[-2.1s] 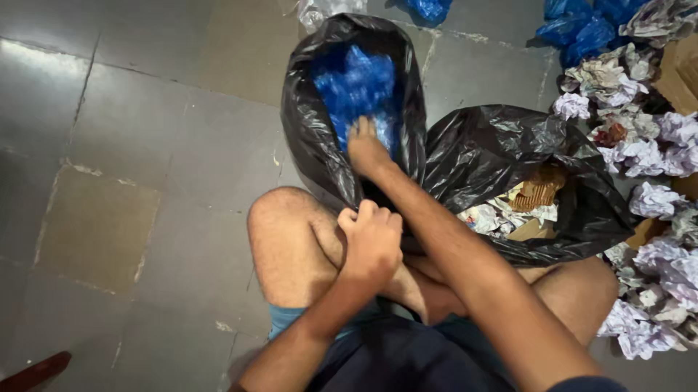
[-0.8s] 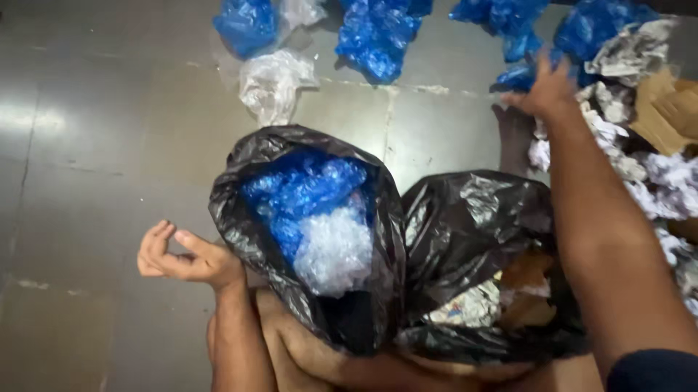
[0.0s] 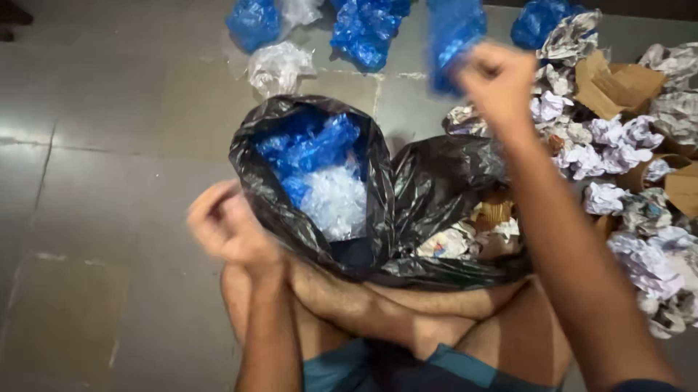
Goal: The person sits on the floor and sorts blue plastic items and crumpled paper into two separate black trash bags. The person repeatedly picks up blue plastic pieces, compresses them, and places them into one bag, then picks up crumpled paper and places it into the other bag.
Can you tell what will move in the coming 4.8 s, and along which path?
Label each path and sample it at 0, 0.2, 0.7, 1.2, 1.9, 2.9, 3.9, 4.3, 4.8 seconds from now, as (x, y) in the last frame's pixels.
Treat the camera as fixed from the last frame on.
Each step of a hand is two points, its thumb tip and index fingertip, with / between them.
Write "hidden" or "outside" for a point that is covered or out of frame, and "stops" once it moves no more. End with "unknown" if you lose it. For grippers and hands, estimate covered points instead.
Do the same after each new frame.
blue plastic bag: (453, 52) (347, 189) (342, 243) (351, 254) (374, 304) (297, 186) (283, 197) hidden hidden
left hand: (236, 198)/(223, 189) (331, 180)/(331, 154) (315, 225)/(359, 195) (355, 255)/(354, 220) (367, 341)/(374, 300) (237, 225)/(237, 214) (202, 228)/(234, 215) (187, 233)/(225, 210) (184, 231)/(218, 206)
right hand: (461, 66)/(455, 69) (368, 226)/(352, 221) (354, 270)/(367, 222) (364, 276)/(349, 268) (375, 304)/(358, 281) (291, 221)/(290, 191) (311, 198)/(316, 191) (451, 88)/(464, 67) (444, 62)/(467, 4)

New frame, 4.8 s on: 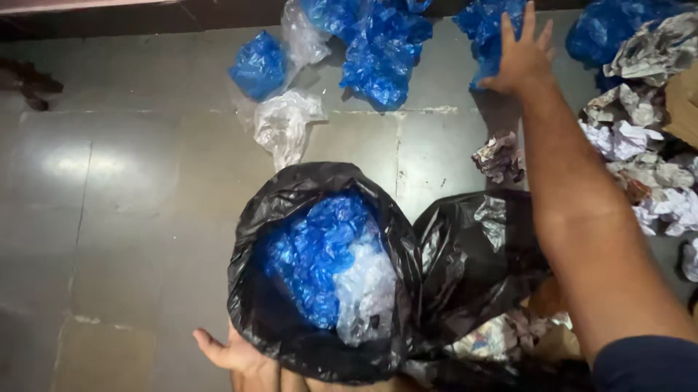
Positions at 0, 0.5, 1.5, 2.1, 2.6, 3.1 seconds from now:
blue plastic bag: (489, 35) (461, 83) (389, 353) (451, 359) (425, 352) (327, 244)
left hand: (198, 332)/(236, 284) (203, 326)/(249, 273) (371, 354)/(380, 360) outside/(391, 385) (399, 333)/(417, 346) (337, 257)/(312, 256)
right hand: (482, 88)/(508, 17) (480, 111)/(473, 103) outside (465, 340)/(445, 361) outside outside

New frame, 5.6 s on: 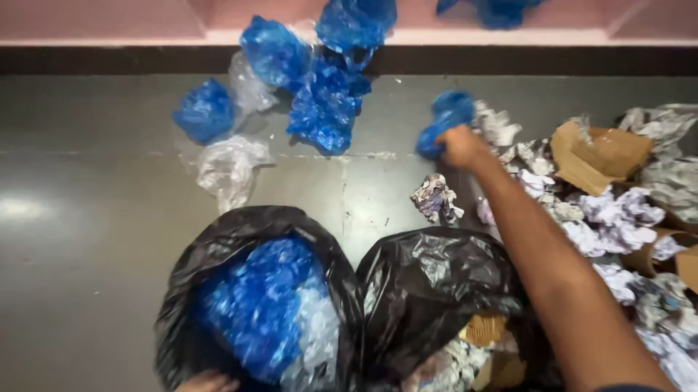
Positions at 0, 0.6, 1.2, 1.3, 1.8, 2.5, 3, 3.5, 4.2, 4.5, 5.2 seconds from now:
blue plastic bag: (446, 122) outside outside outside outside outside outside outside (242, 349) (246, 334) (262, 325)
small crumpled newspaper ball: (436, 198) (436, 198) (436, 198) (413, 203) (445, 226) (529, 286) (529, 286) (529, 286) hidden hidden hidden
crumpled newspaper piece: (494, 125) (494, 125) (494, 125) (414, 155) (511, 168) (501, 183) stops
right hand: (447, 154)/(437, 143) (437, 389)/(440, 367) (405, 223)/(398, 174) (415, 222)/(394, 177) (505, 219)/(502, 199) outside/(411, 362) (409, 391)/(399, 374) outside outside outside outside/(424, 390)

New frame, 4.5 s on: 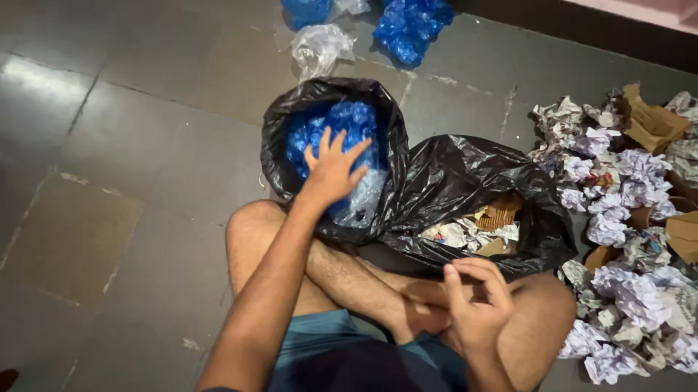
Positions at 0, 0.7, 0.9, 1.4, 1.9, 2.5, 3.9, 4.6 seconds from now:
blue plastic bag: (409, 30) (409, 30) (409, 30) (411, 27) (471, 57) (457, 176) (480, 256) (427, 235)
left hand: (363, 173)/(366, 144) (279, 63)/(285, 71) (255, 52)/(264, 56) (197, 63)/(208, 68) (240, 72)/(250, 76) (363, 150)/(361, 138) (406, 235)/(401, 194) (428, 240)/(428, 228)
right hand: (450, 268)/(458, 267) (459, 190)/(464, 187) (444, 92)/(449, 89) (404, 55)/(410, 39) (477, 68)/(483, 54) (516, 212)/(506, 211) (456, 242)/(464, 237) (432, 242)/(425, 211)

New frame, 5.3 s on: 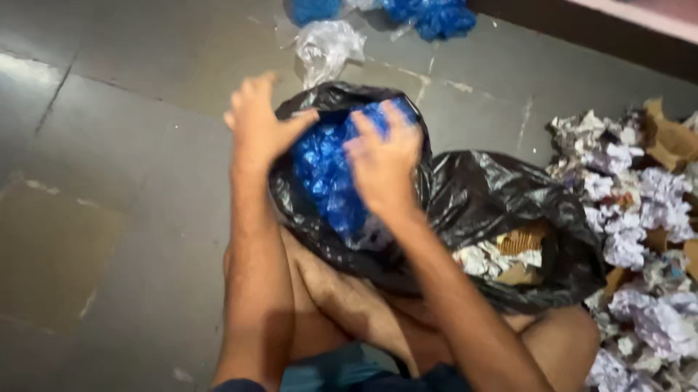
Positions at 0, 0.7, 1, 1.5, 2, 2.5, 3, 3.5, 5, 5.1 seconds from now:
black trash bag of plastics: (349, 180) (343, 126) (327, 112) (344, 121) stops
black trash bag of paper: (510, 231) (510, 231) (510, 231) (510, 231) (502, 221) (505, 219) (520, 227) (531, 228) (547, 225) (533, 232)
blue plastic bag: (382, 122) (342, 133) (333, 114) stops
left hand: (311, 108)/(279, 75) (254, 60)/(258, 64) (216, 60)/(222, 66) (236, 85)/(228, 84) (494, 226)/(483, 197) (504, 217)/(493, 198) (458, 150)/(469, 150) (512, 170)/(488, 143) (474, 270)/(479, 263) (458, 284)/(465, 274)
right hand: (350, 146)/(357, 118) (326, 167)/(322, 136) (295, 137)/(302, 123) (477, 284)/(481, 288) (562, 261)/(643, 261) (611, 247)/(627, 234) (680, 219)/(687, 211) (570, 259)/(636, 250) (544, 319)/(552, 307) (520, 332)/(534, 324)

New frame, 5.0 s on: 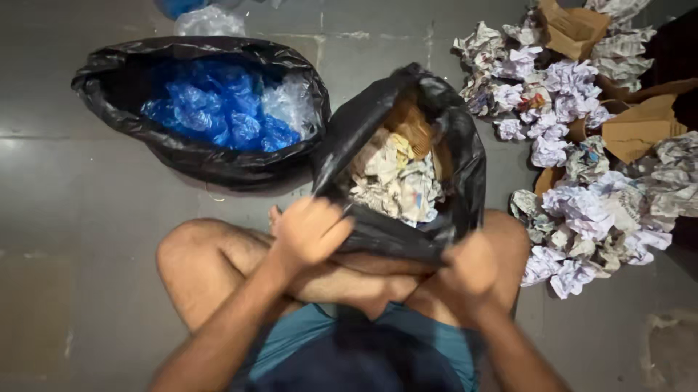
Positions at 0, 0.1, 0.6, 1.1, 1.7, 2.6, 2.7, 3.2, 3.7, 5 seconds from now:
black trash bag of paper: (399, 166) (385, 176) (374, 189) (374, 189) (374, 189) (374, 189) (374, 189) (374, 189) (375, 183) (369, 182)
crumpled white paper: (578, 210) (578, 210) (563, 203) (593, 197) (400, 216) (443, 254) (429, 247) (448, 208) (363, 173) (369, 154)
small crumpled white paper: (648, 240) (648, 240) (648, 240) (648, 240) (648, 240) (648, 240) (648, 240) (648, 240) (648, 240) (601, 217)
left hand: (343, 232)/(345, 223) (329, 250)/(331, 239) (348, 293)/(319, 271) (315, 244)/(305, 245) (393, 196)/(397, 190) (454, 305)/(438, 227) (457, 309)/(433, 223) (348, 191)/(320, 165) (290, 142)/(295, 147) (251, 239)/(255, 240)
right hand: (433, 254)/(432, 240) (413, 274)/(417, 263) (532, 205)/(598, 191) (571, 211)/(611, 198) (446, 256)/(440, 184) (471, 226)/(435, 226) (454, 237)/(427, 224) (448, 199)/(450, 194) (350, 199)/(370, 150) (578, 210)/(593, 208)

